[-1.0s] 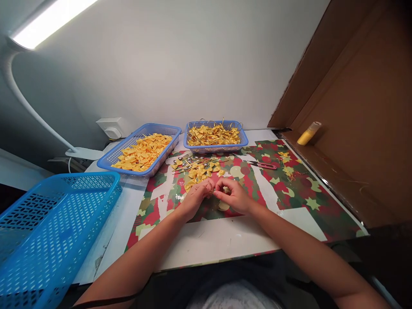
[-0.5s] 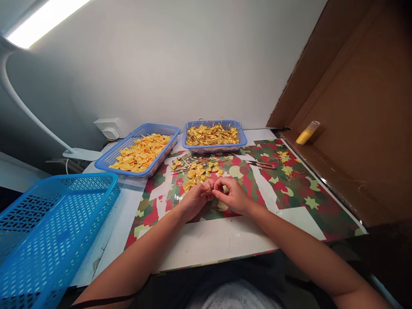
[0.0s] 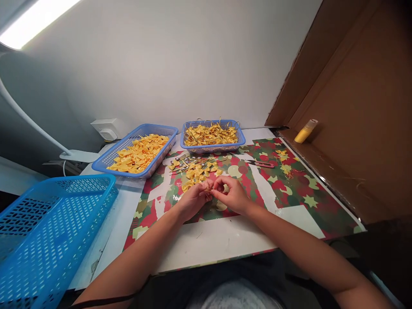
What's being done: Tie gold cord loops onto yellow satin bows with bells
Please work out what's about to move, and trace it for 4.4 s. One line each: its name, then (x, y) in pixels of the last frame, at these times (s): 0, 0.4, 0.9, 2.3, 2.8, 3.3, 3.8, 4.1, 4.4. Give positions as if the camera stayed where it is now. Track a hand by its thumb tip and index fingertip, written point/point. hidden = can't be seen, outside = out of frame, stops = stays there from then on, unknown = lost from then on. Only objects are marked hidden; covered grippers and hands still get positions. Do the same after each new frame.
left hand: (209, 187)/(207, 192) (209, 188)/(205, 194) (210, 185)/(206, 196) (206, 178)/(198, 192) (209, 183)/(202, 194) (205, 180)/(198, 190) (202, 177)/(195, 187) stops
right hand: (212, 191)/(216, 193) (215, 191)/(214, 193) (215, 189)/(218, 193) (211, 197)/(213, 200) (209, 192)/(210, 195) (217, 192)/(218, 200) (218, 192)/(219, 199) stops

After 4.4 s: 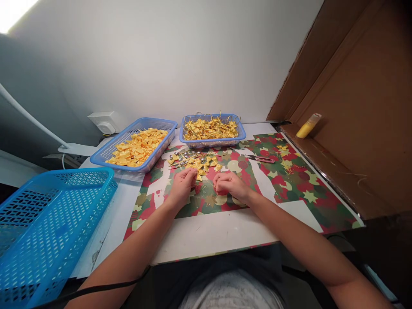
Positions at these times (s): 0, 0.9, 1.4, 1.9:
thin gold cord: (205, 182) (216, 183) (215, 183) (210, 180)
left hand: (198, 170)/(191, 180) (222, 185)/(217, 193) (219, 184)/(215, 188) (212, 175)/(211, 179)
right hand: (217, 187)/(220, 194) (218, 177)/(216, 182) (216, 179)/(215, 185) (210, 185)/(213, 190)

